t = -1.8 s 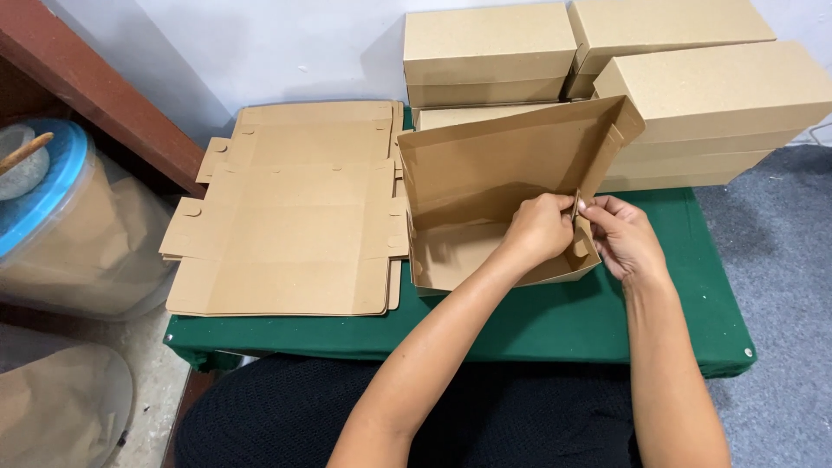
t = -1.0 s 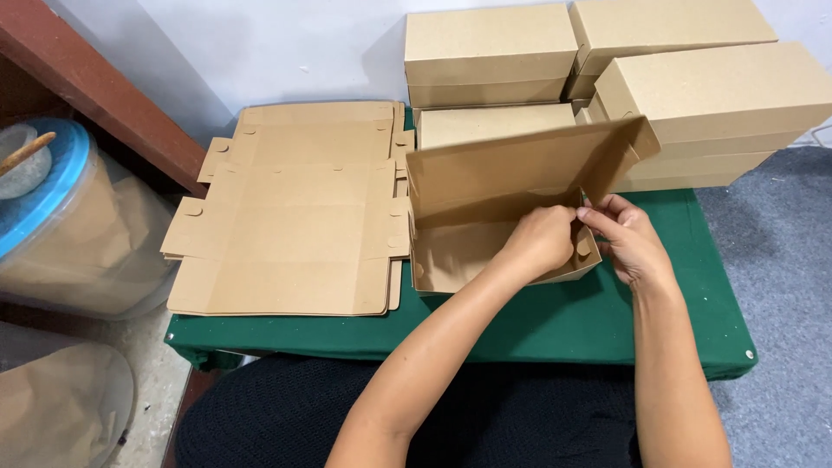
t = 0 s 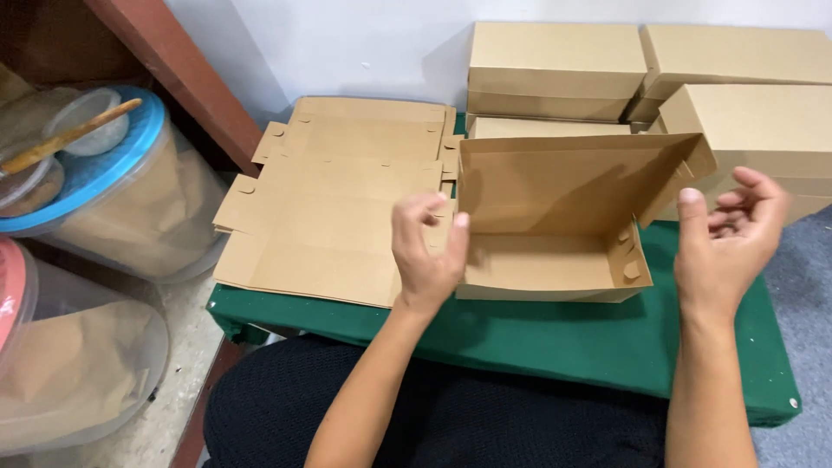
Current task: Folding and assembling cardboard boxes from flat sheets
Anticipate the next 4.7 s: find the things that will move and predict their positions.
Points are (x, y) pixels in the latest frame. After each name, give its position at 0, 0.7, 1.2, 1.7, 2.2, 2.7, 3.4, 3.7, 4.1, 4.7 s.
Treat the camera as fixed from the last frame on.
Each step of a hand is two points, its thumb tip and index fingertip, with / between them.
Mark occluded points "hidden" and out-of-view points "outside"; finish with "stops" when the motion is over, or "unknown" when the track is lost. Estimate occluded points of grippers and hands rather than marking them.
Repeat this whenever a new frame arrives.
brown cardboard box with hinged lid: (562, 221) (553, 224) (548, 228) (551, 227) (549, 223) (553, 218) (549, 210) (552, 207) (557, 214) (564, 215)
left hand: (463, 218)/(449, 198) (449, 195)/(449, 176) (445, 199)/(455, 191) (456, 202)/(456, 195) (463, 205)/(462, 199) (461, 202)/(463, 192) (465, 203)/(466, 195) (466, 206)/(470, 193) (463, 207)/(468, 193) (469, 211)/(467, 205)
right hand: (686, 197)/(730, 172) (454, 175)/(460, 180) (465, 206)/(461, 208) (469, 206)/(467, 206) (473, 207)/(467, 203) (478, 211)/(474, 206) (482, 205)/(476, 208) (486, 203)/(479, 206) (485, 210)/(479, 212) (487, 204)/(482, 214)

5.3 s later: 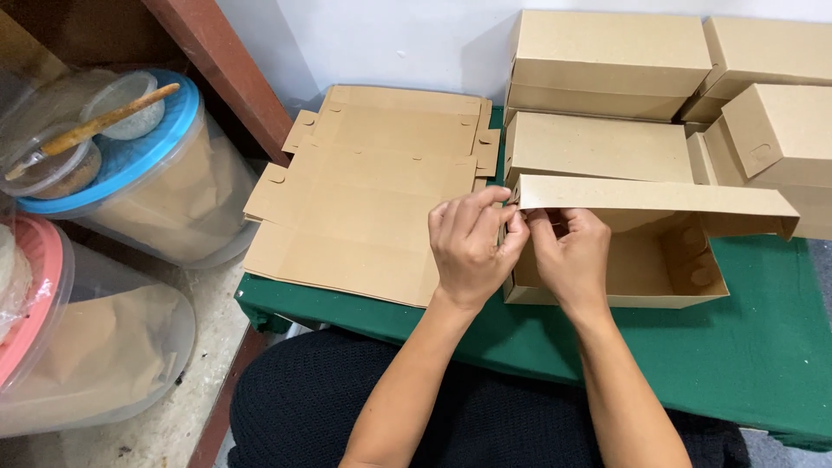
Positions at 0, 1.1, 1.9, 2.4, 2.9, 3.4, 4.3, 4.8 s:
left hand: (510, 208)/(513, 211) (512, 211)/(530, 160) (703, 252)/(763, 231) outside (792, 245)/(802, 233) (763, 263)/(774, 254) (747, 257)/(753, 247) (754, 269)/(763, 262)
right hand: (536, 204)/(525, 215) (736, 237)/(757, 237) (761, 240)/(766, 247) (778, 250)/(773, 265) (758, 245)/(761, 239) (767, 250)/(781, 235) (757, 254)/(771, 248) (760, 260)/(767, 270)

